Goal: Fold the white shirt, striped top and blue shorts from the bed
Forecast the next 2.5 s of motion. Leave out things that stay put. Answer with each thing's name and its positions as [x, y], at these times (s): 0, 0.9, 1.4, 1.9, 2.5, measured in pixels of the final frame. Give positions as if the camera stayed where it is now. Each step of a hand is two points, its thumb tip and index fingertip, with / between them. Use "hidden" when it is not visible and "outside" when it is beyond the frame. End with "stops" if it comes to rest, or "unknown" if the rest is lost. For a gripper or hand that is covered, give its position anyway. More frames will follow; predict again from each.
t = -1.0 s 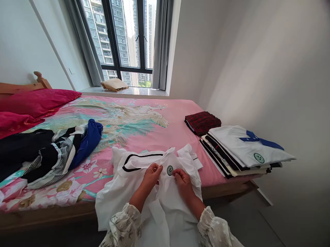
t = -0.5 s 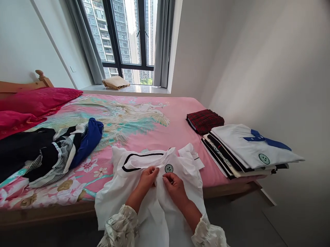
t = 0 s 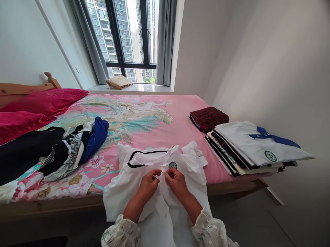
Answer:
left hand: [156, 179]/[162, 172] [149, 174]/[156, 175] [152, 173]/[155, 175] [153, 178]/[157, 179] [154, 183]/[157, 185]
right hand: [166, 174]/[167, 176] [161, 175]/[162, 177] [161, 172]/[162, 174] [160, 180]/[161, 181] [160, 185]/[160, 186]

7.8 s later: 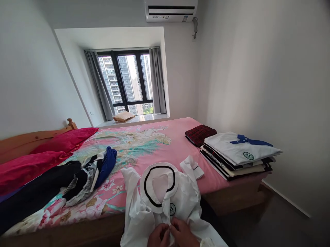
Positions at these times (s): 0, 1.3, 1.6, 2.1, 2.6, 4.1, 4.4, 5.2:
white shirt with black-trimmed collar: [164, 216] [162, 221] [164, 223] [165, 223] [163, 221] [165, 219] [166, 220] [164, 215]
left hand: [171, 226]/[172, 227] [154, 207]/[157, 213] [156, 208]/[158, 213] [156, 210]/[159, 216] [158, 205]/[161, 210] [155, 208]/[161, 213] [157, 207]/[162, 211] [159, 207]/[161, 211]
right hand: [170, 224]/[172, 228] [170, 200]/[165, 200] [168, 198]/[163, 199] [169, 195]/[164, 196] [167, 191]/[165, 195] [162, 203]/[163, 204] [163, 203]/[164, 206] [162, 203]/[165, 209]

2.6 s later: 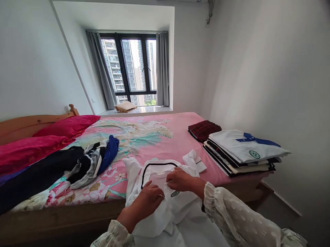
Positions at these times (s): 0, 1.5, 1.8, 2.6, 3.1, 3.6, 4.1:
right hand: [171, 184]/[168, 187] [166, 194]/[166, 196] [166, 194]/[167, 197] [166, 194]/[168, 201] [166, 195]/[170, 200] [168, 195]/[170, 201] [168, 200]/[165, 201]

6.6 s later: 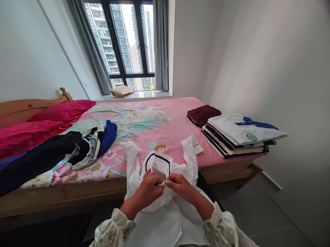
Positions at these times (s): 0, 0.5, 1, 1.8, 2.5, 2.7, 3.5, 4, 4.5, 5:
white shirt with black-trimmed collar: [165, 209] [158, 166] [159, 178] [163, 205] [162, 198] [161, 197] [165, 192] [166, 194] [167, 192] [164, 195]

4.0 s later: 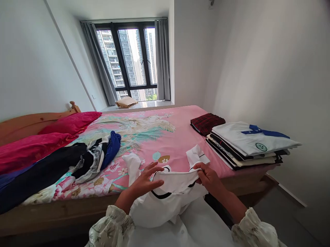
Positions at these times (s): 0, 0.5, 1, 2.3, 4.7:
white shirt with black-trimmed collar: [173, 214] [173, 212] [170, 216] [188, 208] [204, 204]
left hand: [160, 181]/[164, 172] [139, 173]/[140, 179] [138, 199]/[141, 195] [143, 177]/[147, 175] [168, 178]/[165, 180]
right hand: [198, 170]/[194, 170] [200, 165]/[196, 162] [189, 168]/[190, 170] [234, 151]/[232, 152] [247, 172]/[237, 166]

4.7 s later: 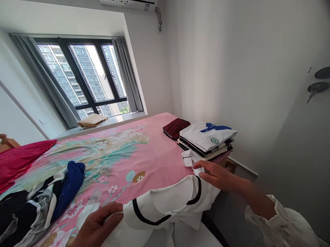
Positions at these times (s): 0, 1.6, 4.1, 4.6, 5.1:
white shirt with black-trimmed collar: [168, 225] [158, 238] [147, 225] [144, 233] [144, 236]
left hand: [126, 211]/[127, 213] [128, 220]/[133, 210] unknown
right hand: [203, 174]/[195, 169] [157, 199]/[150, 200] [186, 167]/[179, 159] [180, 173]/[183, 181] [186, 170]/[190, 170]

